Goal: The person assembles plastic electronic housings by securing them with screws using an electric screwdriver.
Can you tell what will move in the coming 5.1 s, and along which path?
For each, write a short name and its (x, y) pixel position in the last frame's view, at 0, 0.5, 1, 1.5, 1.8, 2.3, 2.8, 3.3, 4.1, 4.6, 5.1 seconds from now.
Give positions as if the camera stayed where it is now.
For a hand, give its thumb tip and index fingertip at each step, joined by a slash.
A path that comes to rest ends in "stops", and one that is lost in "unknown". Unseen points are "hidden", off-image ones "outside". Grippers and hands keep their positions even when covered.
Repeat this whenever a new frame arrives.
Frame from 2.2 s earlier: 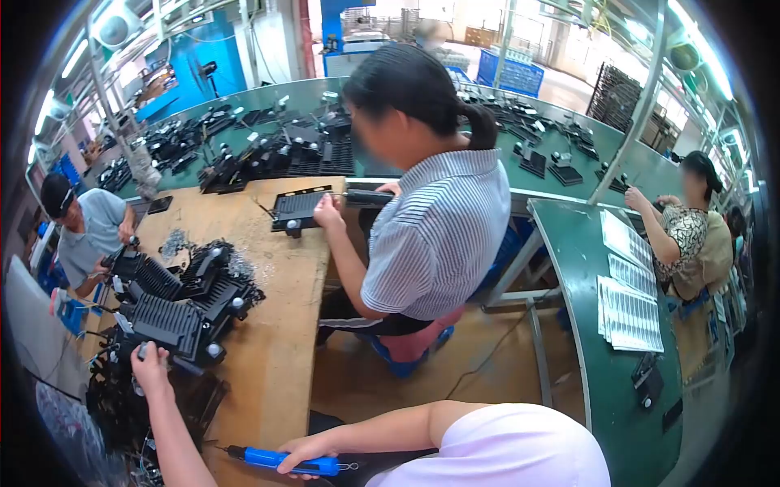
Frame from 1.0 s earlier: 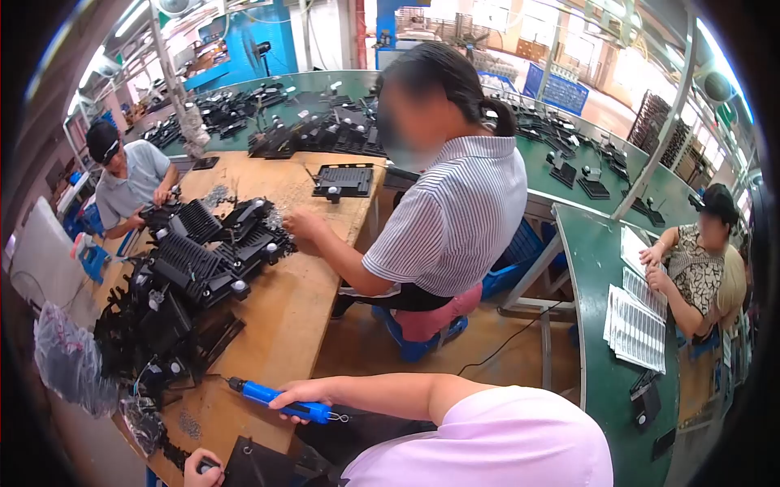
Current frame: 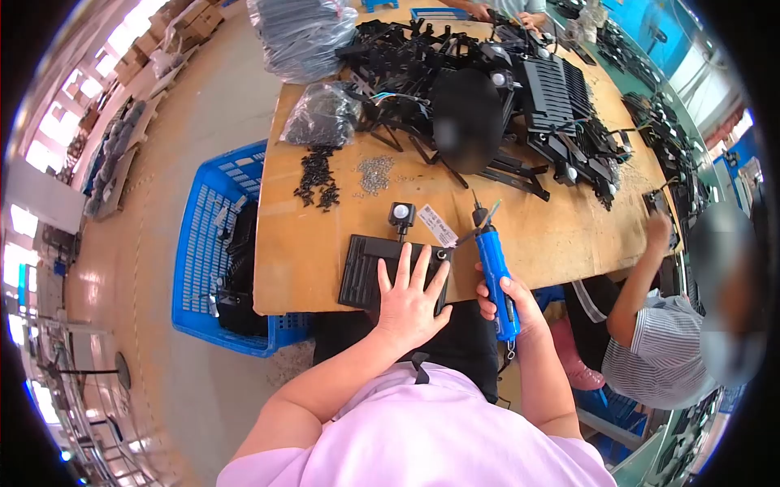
blue electric screwdriver: (496, 273) (492, 271) (493, 269) (498, 273) (549, 331) (466, 363) (461, 366) (467, 369) (486, 359) (486, 356) (485, 353)
black floodlight housing with sensor and cable: (392, 275) (380, 257) (387, 266) (387, 266) (387, 266) (387, 266) (387, 266) (387, 266) (392, 263) (412, 248) (412, 248)
small black screw: hidden hidden hidden (326, 180) (366, 234) (393, 288) (390, 289) (394, 302) hidden hidden hidden
left hand: (446, 310)/(444, 265) (399, 316)/(418, 284) (315, 189)/(313, 185) (319, 184)/(320, 180) (353, 234)/(361, 229) (383, 287)/(391, 282) (381, 290)/(388, 283) (384, 298)/(390, 296) (395, 284)/(402, 261) (372, 215)/(377, 200) (434, 153)/(428, 162)
right hand: (506, 279)/(481, 267) (509, 281)/(478, 265) (511, 279)/(479, 266) (511, 289)/(486, 269) (547, 406)/(522, 332) (471, 419)/(461, 367) (463, 422)/(458, 369) (482, 419)/(459, 377) (499, 399)/(479, 368) (493, 393)/(475, 362) (492, 395)/(474, 361)

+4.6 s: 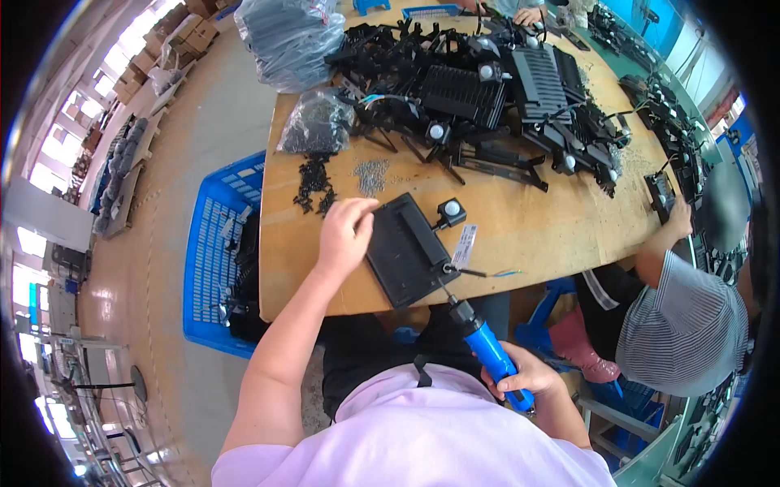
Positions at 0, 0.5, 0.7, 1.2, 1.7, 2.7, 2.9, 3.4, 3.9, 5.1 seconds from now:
black U-shaped mounting bracket: hidden hidden hidden (394, 96) (419, 129) (364, 254) (367, 259) (373, 247) (372, 248) (356, 252)
left hand: (369, 218)/(372, 203) (429, 152)/(424, 161) (431, 141)/(423, 146) (439, 94)/(428, 109) (420, 147)/(397, 151) (407, 312)/(412, 298) (406, 309)/(410, 297) (418, 294)/(419, 289) (416, 296)/(416, 292) (372, 235)/(369, 230)

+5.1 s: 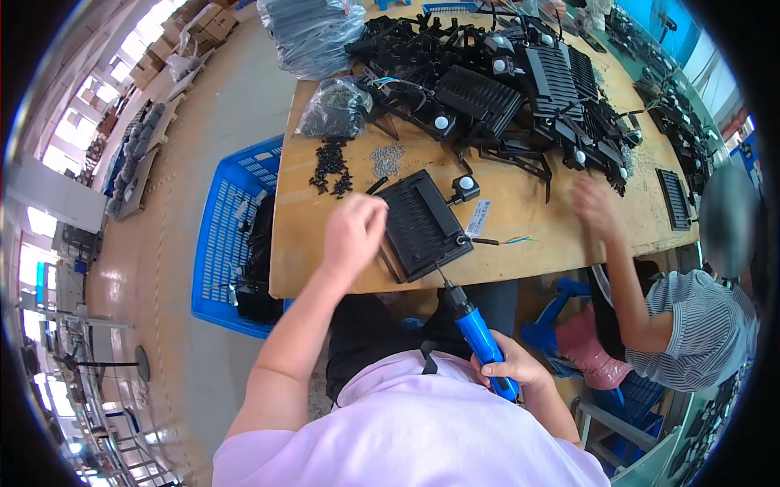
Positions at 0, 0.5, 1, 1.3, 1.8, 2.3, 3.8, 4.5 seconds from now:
black U-shaped mounting bracket: (386, 257) (386, 257) (386, 257) (386, 257) (386, 257) (382, 236) (414, 229) (412, 229)
left hand: (384, 213)/(382, 208) (363, 181)/(363, 178) (411, 246)/(411, 244) (427, 259)/(428, 254) (427, 262)/(429, 256) (428, 272)/(431, 263) (435, 271)/(440, 264) (433, 270)/(438, 265)

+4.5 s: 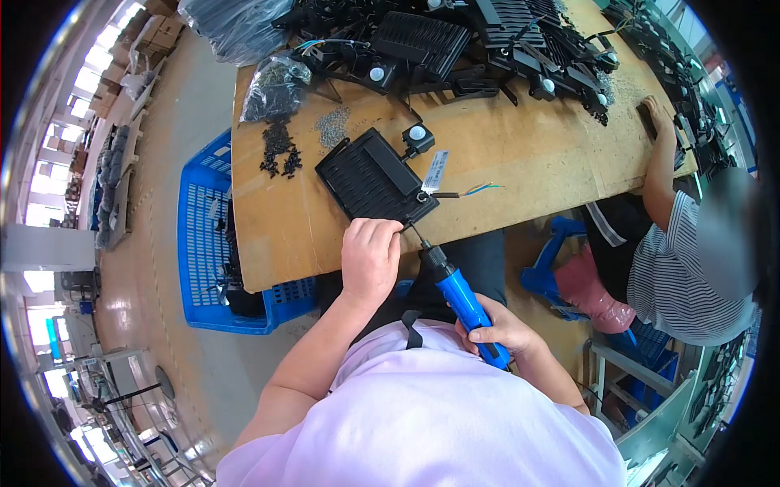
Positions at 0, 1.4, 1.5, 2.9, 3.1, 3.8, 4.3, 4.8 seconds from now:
blue electric screwdriver: (462, 302) (462, 290) (461, 291) (532, 307) (533, 289) (496, 269) (493, 264) (498, 269)
black floodlight housing with sensor and cable: (378, 183) (374, 178) (374, 178) (379, 203) (352, 211) (372, 205) stops
black U-shaped mounting bracket: (336, 201) (328, 178) (326, 180) (334, 214) (313, 195) (393, 174) (400, 174) (400, 174)
left hand: (394, 235)/(397, 229) (394, 192)/(406, 166) (393, 191)/(405, 166) (410, 262)/(410, 249) (336, 269)/(329, 252) (316, 187)/(324, 182) (295, 151)/(292, 149) (274, 144)/(272, 142)
right hand: (470, 338)/(457, 312) (474, 321)/(451, 306) (470, 321)/(448, 306) (529, 337)/(520, 297) (529, 321)/(522, 282) (491, 300)/(487, 264) (489, 293)/(487, 261) (494, 301)/(491, 267)

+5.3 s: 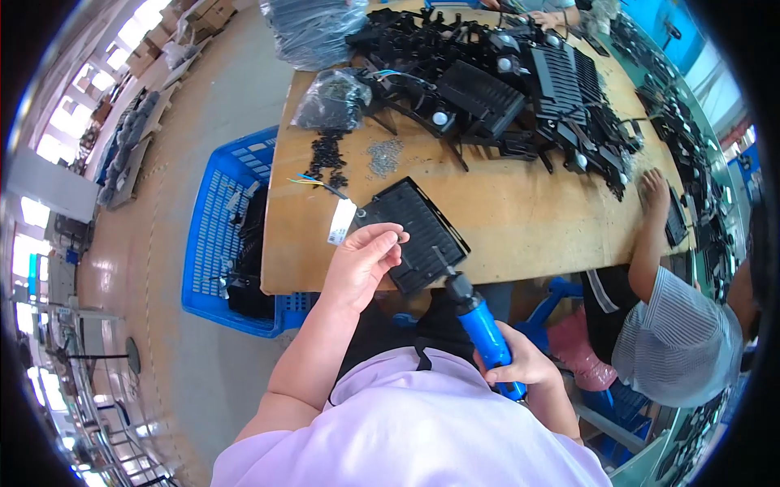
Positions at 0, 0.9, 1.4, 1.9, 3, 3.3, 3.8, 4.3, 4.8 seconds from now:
blue electric screwdriver: (485, 335) (478, 344) (484, 340) (499, 326) (491, 356) stops
small black screw: (403, 233) (428, 259) (434, 251) hidden hidden hidden hidden hidden hidden
left hand: (388, 236)/(395, 227) (418, 255)/(424, 246) (426, 241)/(435, 233) (417, 160)/(416, 155) (420, 270)/(422, 264) (430, 276)/(431, 272) stops
right hand: (483, 382)/(476, 338) (480, 392)/(468, 347) (489, 384)/(470, 342) (506, 369)/(485, 329) (490, 395)/(485, 363) (487, 390)/(477, 361) stops

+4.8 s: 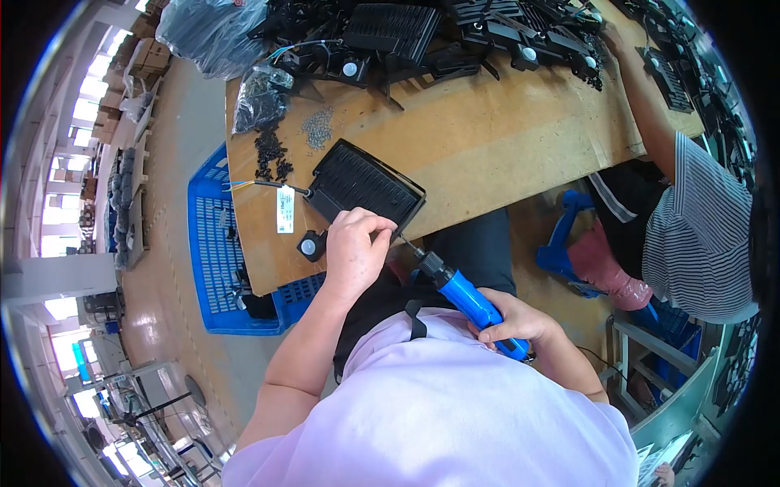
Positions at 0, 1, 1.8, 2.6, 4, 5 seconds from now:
blue electric screwdriver: (473, 304) (472, 301) (473, 296) (472, 292) (467, 294) (463, 277)
black U-shaped mounting bracket: (388, 166) (388, 166) (388, 166) (411, 185) (381, 163) (375, 156)
left hand: (386, 232)/(387, 228) (389, 231)/(391, 224) (391, 228)/(392, 224) (382, 190)/(401, 174) (381, 189)/(398, 174) (373, 184)/(389, 156)
right hand: (477, 343)/(464, 314) (479, 339)/(467, 310) (487, 334)/(466, 304) (483, 330)/(470, 303) (473, 329)/(462, 305) (487, 293)/(454, 301)

